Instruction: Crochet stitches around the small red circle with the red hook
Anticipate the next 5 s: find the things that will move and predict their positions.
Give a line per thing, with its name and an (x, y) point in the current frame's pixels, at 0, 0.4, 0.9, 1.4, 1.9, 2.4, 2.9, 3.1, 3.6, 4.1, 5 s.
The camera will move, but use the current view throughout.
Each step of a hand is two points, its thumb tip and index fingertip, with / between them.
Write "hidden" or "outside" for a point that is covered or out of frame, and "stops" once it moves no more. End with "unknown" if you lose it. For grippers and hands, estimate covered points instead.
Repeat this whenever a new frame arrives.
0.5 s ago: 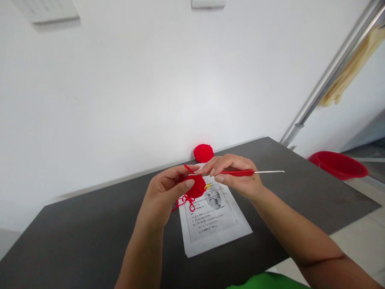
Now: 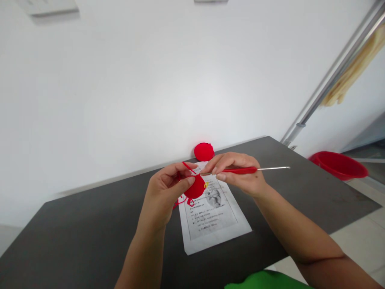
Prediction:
red-handled crochet hook: (239, 171) (246, 172) (250, 187) (236, 189) (219, 186) (229, 182) (235, 170) (231, 176) (231, 179) (228, 186) (231, 178)
small red crocheted circle with yellow marker: (194, 187) (196, 188) (197, 184) (197, 178) (193, 170) (191, 168) (195, 182) (193, 184) (188, 184) (194, 189) (190, 176)
left hand: (198, 178)/(196, 168) (197, 179)/(197, 172) (194, 177)/(196, 177) (197, 170)/(190, 158) (193, 167)/(189, 155) (187, 167)/(192, 162) (196, 179)/(194, 171) (196, 178)/(193, 172) (197, 181)/(195, 162) (204, 185)/(202, 162) (197, 171)/(186, 148)
right hand: (216, 178)/(214, 177) (221, 180)/(221, 183) (218, 182)/(217, 189) (210, 185)/(205, 182) (200, 178)/(196, 176) (209, 178)/(204, 179) (208, 175)/(207, 174) (206, 182)/(203, 182) (207, 184)/(203, 186) (204, 189)/(200, 187) (203, 175)/(201, 176)

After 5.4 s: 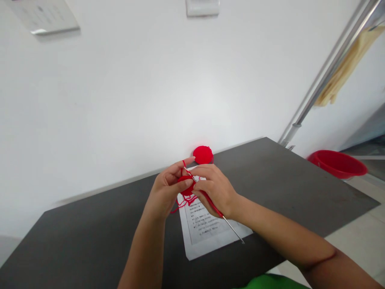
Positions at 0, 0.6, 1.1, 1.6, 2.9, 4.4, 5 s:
red-handled crochet hook: (209, 201) (234, 197) (238, 186) (234, 193) (245, 179) (218, 198) (237, 179)
small red crocheted circle with yellow marker: (186, 185) (174, 195) (175, 196) (187, 193) (194, 194) (194, 179) (190, 180)
left hand: (196, 181)/(194, 159) (179, 189)/(192, 168) (178, 195)/(188, 179) (196, 188)/(194, 171) (195, 185)/(194, 175) (197, 172)/(189, 160) (189, 176)/(189, 179)
right hand: (194, 190)/(190, 191) (203, 198)/(200, 199) (211, 198)/(209, 195) (205, 194)/(202, 197) (217, 186)/(219, 190) (199, 186)/(198, 186) (209, 179)/(205, 180)

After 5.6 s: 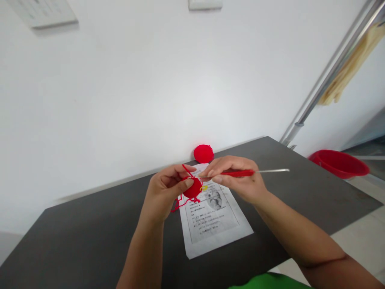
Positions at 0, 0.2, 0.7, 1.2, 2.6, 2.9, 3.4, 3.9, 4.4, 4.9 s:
red-handled crochet hook: (238, 173) (232, 190) (233, 183) (216, 193) (242, 200) (243, 181) (237, 192) (236, 176) (233, 173) (238, 171)
small red crocheted circle with yellow marker: (192, 188) (192, 189) (192, 188) (192, 172) (172, 193) (178, 197) (190, 191) (193, 190) (191, 193) (191, 196)
left hand: (197, 179)/(194, 171) (199, 182)/(198, 173) (200, 183)/(196, 162) (196, 172)/(191, 158) (179, 187)/(188, 178) (186, 194)/(191, 185) (201, 185)/(196, 180) (193, 178)/(197, 176) (194, 182)/(193, 171) (194, 185)/(195, 176)
right hand: (212, 180)/(210, 179) (208, 193)/(201, 190) (204, 186)/(204, 187) (198, 181)/(196, 182) (214, 204)/(206, 206) (219, 191)/(216, 189) (210, 192)/(203, 192) (212, 180)/(209, 180) (210, 178)/(209, 177) (220, 179)/(218, 181)

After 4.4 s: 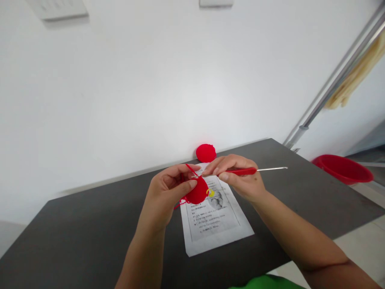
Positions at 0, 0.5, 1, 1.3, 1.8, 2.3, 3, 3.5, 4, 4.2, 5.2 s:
red-handled crochet hook: (241, 172) (245, 170) (252, 176) (255, 184) (258, 178) (246, 202) (250, 205) (257, 193) (269, 195) (272, 199) (258, 221)
small red crocheted circle with yellow marker: (197, 190) (196, 194) (199, 195) (199, 190) (201, 194) (201, 194) (205, 195) (198, 198) (203, 197) (203, 195) (196, 186)
left hand: (199, 180)/(199, 169) (199, 183)/(200, 174) (200, 184)/(202, 176) (198, 182)/(199, 178) (202, 182)/(201, 170) (200, 183)/(197, 170) (205, 185)/(200, 168) (199, 187)/(198, 172) (202, 187)/(204, 176) (199, 187)/(202, 182) (194, 184)/(204, 183)
right hand: (217, 177)/(216, 175) (227, 178)/(224, 180) (227, 187)/(225, 191) (223, 187)/(222, 194) (230, 187)/(227, 190) (219, 200)/(211, 202) (223, 199)/(216, 200) (234, 201)/(225, 202) (241, 199)/(230, 205) (238, 199)/(226, 203) (216, 197)/(210, 200)

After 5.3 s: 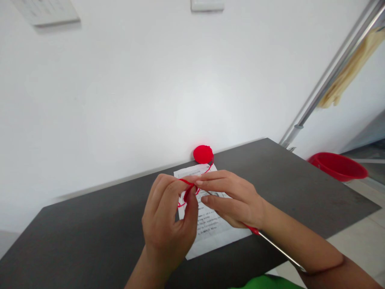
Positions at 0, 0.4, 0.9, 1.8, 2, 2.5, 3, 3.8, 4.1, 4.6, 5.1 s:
red-handled crochet hook: (245, 225) (239, 208) (233, 201) (235, 184) (240, 184) (230, 176) (230, 180) (230, 187) (226, 190) (227, 194) (228, 196)
small red crocheted circle with yellow marker: (189, 193) (195, 187) (196, 185) (189, 174) (188, 174) (190, 191) (185, 190) (193, 190) (192, 184) (189, 194) (183, 197)
left hand: (191, 190)/(200, 190) (193, 184)/(196, 177) (196, 175)/(191, 161) (185, 171)/(188, 175) (186, 172)/(189, 175) (193, 186)/(193, 174) (201, 191)/(195, 172) (199, 183)/(194, 164) (194, 176)/(186, 157) (195, 185)/(202, 169) (192, 189)/(197, 164)
right hand: (207, 201)/(202, 204) (209, 198)/(208, 199) (208, 193)/(200, 192) (213, 184)/(204, 182) (216, 184)/(208, 182) (209, 183)/(205, 180) (212, 186)/(206, 186) (208, 188)/(200, 191) (204, 184)/(195, 184) (204, 192)/(197, 192) (203, 197)/(194, 194)

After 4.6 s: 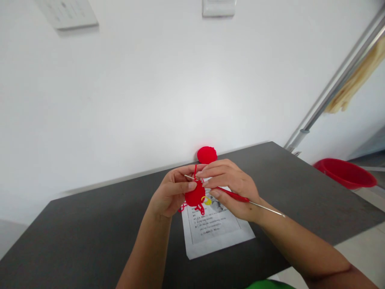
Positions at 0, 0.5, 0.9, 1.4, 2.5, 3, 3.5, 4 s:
red-handled crochet hook: (232, 194) (232, 196) (241, 196) (246, 186) (242, 186) (244, 184) (251, 183) (257, 194)
small red crocheted circle with yellow marker: (194, 193) (189, 195) (174, 193) (179, 195) (201, 195) (199, 196) stops
left hand: (201, 185)/(208, 170) (198, 188)/(202, 165) (181, 187)/(196, 169) (187, 195)/(195, 180) (201, 182)/(198, 172) (199, 185)/(198, 172) (199, 188)/(199, 177) (197, 187)/(198, 176)
right hand: (209, 192)/(202, 191) (208, 196)/(200, 193) (218, 199)/(206, 198) (228, 196)/(218, 195) (216, 189)/(210, 187) (218, 190)/(213, 188) (227, 192)/(219, 195) (226, 195)/(220, 201)

